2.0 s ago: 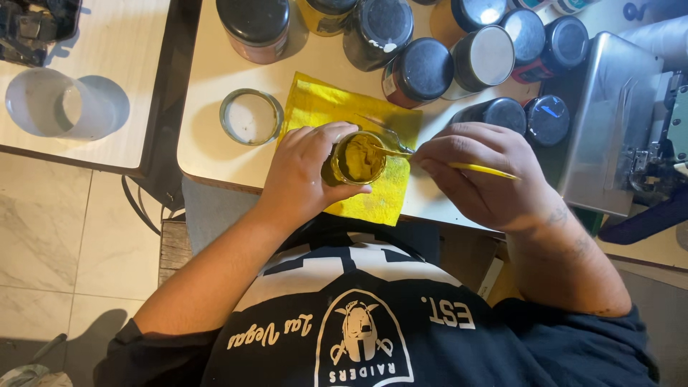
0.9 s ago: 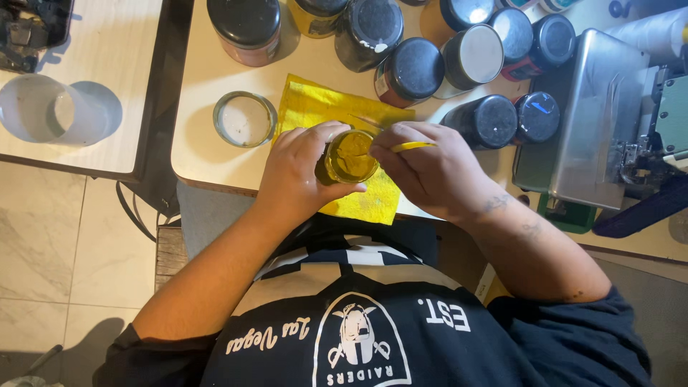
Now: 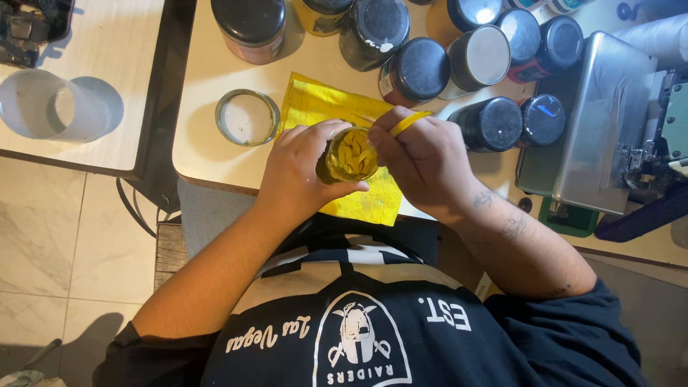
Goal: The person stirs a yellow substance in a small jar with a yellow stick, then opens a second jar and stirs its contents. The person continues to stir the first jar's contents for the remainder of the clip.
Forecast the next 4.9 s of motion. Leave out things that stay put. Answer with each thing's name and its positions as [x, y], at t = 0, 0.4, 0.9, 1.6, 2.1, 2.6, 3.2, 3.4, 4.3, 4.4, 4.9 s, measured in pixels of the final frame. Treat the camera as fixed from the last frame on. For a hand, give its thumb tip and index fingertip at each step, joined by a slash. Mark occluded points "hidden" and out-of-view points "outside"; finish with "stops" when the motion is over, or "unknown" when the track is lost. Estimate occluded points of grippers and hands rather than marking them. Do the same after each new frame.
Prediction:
yellow stirring stick: [393, 131] [396, 130] [404, 146] [352, 125] [444, 159] [398, 144] [393, 146] [409, 134] [404, 118] [424, 117] [393, 166]
right hand: [378, 131]/[375, 151] [378, 129]/[371, 143] [384, 154]/[383, 154] [347, 129]/[356, 136] [421, 171]/[404, 163] [386, 148]/[381, 154] [378, 145]/[374, 148] [391, 136]/[390, 146] [386, 117]/[384, 139] [404, 115]/[396, 139] [373, 165]/[370, 164]

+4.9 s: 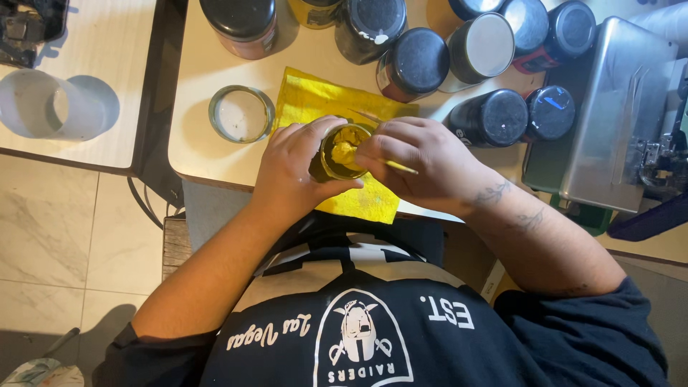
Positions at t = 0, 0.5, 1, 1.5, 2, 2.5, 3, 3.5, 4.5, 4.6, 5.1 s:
small glass jar of yellow paste: [344, 153] [350, 156] [345, 156] [348, 153] [342, 152] [344, 155] [351, 156] [345, 154] [327, 157] [308, 167] [353, 155]
yellow stirring stick: [387, 163] [435, 129] [385, 165] [391, 166] [400, 135] [409, 147] [432, 139] [399, 168] [364, 127] [333, 132] [404, 122]
left hand: [364, 182]/[342, 122] [363, 186]/[345, 124] [365, 184]/[342, 123] [362, 185]/[344, 123] [363, 179]/[342, 120] [361, 181]/[344, 122] [366, 182]/[349, 125] [363, 182]/[346, 121] [352, 177]/[324, 128] [344, 175]/[314, 139] [366, 180]/[345, 123]
right hand: [366, 162]/[363, 161] [410, 128]/[399, 145] [365, 156]/[364, 157] [372, 164]/[369, 168] [397, 127]/[377, 154] [394, 145]/[385, 163] [418, 125]/[402, 172] [387, 164]/[381, 185] [347, 140]/[343, 145] [324, 140]/[325, 138] [399, 107]/[378, 125]

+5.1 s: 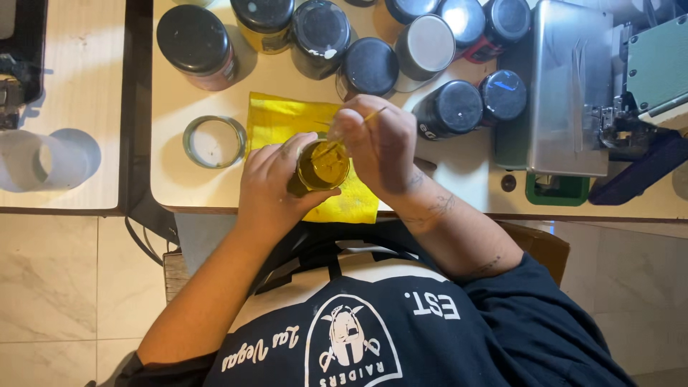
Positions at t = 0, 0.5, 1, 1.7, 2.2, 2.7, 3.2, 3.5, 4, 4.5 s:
small glass jar of yellow paste: [323, 166] [312, 165] [306, 169] [323, 166] [324, 163] [318, 165] [322, 164] [318, 163] [311, 164] [305, 168]
yellow stirring stick: [355, 127] [346, 155] [349, 189] [336, 117] [382, 123] [357, 156] [375, 140] [362, 146] [365, 162] [349, 177]
left hand: [339, 187]/[309, 137] [340, 185]/[308, 135] [335, 186]/[307, 136] [339, 190]/[316, 133] [342, 189]/[314, 133] [340, 189]/[310, 133] [339, 190]/[312, 135] [340, 188]/[310, 134] [310, 202]/[296, 126] [331, 192]/[292, 123]
right hand: [346, 114]/[334, 133] [331, 152]/[329, 162] [322, 202]/[322, 191] [320, 119]/[314, 119] [384, 101]/[371, 98] [339, 149]/[333, 151] [363, 135]/[346, 128] [346, 137]/[338, 128] [368, 162]/[351, 164] [336, 178]/[328, 177]

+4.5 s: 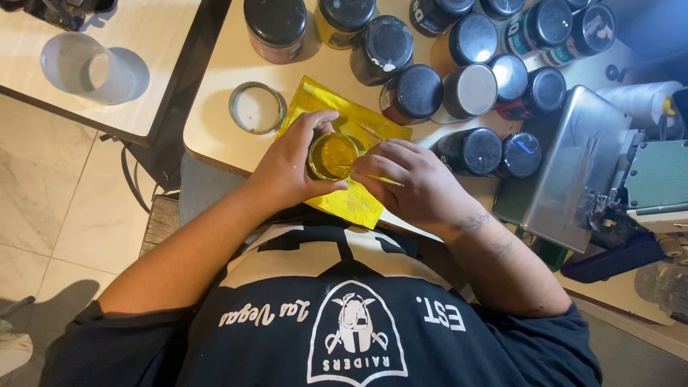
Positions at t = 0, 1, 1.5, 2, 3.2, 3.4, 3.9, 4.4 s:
yellow stirring stick: [374, 177] [363, 143] [394, 175] [381, 187] [380, 142] [396, 159] [388, 128] [390, 166]
left hand: [347, 186]/[335, 113] [336, 185]/[342, 125] stops
right hand: [362, 175]/[356, 171] [348, 146]/[344, 148] [377, 178]/[368, 177] [365, 187]/[357, 181] [367, 145]/[361, 157] [382, 156]/[373, 162] [372, 131]/[366, 139] [378, 153]/[370, 161]

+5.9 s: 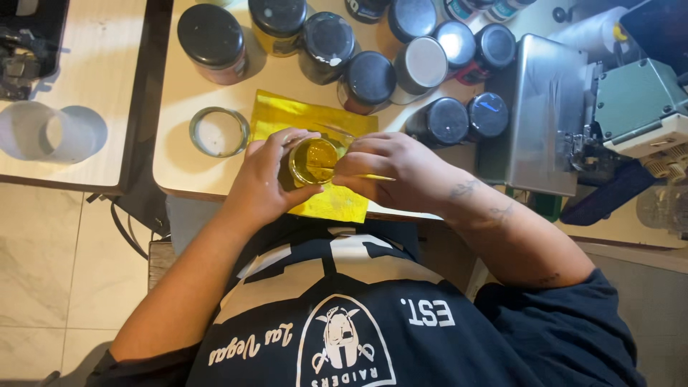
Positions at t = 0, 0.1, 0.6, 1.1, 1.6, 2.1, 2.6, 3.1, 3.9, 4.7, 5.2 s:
small glass jar of yellow paste: [313, 161] [313, 162] [316, 164] [313, 165] [314, 164] [314, 163] [313, 163] [302, 154] stops
yellow stirring stick: [359, 175] [362, 169] [355, 125] [372, 181] [347, 141] [359, 174] [362, 149] [347, 132] [336, 110] stops
left hand: [327, 193]/[300, 132] [324, 192]/[300, 134] [326, 192]/[303, 134] [329, 194]/[303, 134] [328, 191]/[302, 135] [328, 193]/[302, 136] [329, 193]/[302, 135] [322, 182]/[286, 128] [320, 175]/[285, 124] stops
right hand: [341, 183]/[338, 179] [344, 177]/[339, 174] [334, 134]/[337, 145] [347, 179]/[341, 175] [327, 150]/[334, 153] [337, 177]/[331, 176] [335, 158]/[333, 160] [347, 155]/[350, 137] [348, 194]/[347, 187] [419, 48]/outside [426, 68]/outside

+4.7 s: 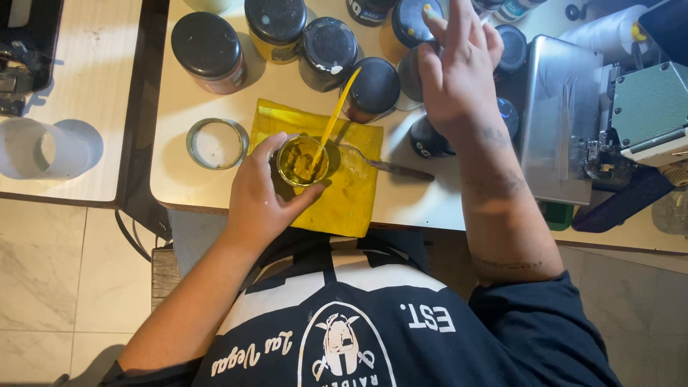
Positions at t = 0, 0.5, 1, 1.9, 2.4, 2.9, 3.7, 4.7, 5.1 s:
small glass jar of yellow paste: [302, 162] [302, 164] [302, 165] [303, 163] [305, 163] [303, 164] [311, 176] [319, 178] [318, 177]
yellow stirring stick: [334, 118] [334, 120] [334, 117] [324, 112] [326, 113] [328, 118] [353, 145] [349, 197] [360, 195]
left hand: [320, 191]/[284, 139] [321, 188]/[286, 138] [325, 186]/[283, 135] [325, 189]/[277, 132] [325, 191]/[278, 131] [324, 189]/[281, 133] [326, 201]/[304, 145] [327, 200]/[319, 148] [326, 199]/[318, 149]
right hand: [425, 54]/outside [433, 77]/outside [355, 234]/[348, 216] [345, 227]/[353, 210] [358, 224]/[358, 213] [359, 216]/[338, 204] [353, 171]/[359, 122] [340, 202]/[337, 191] [345, 193]/[339, 185]

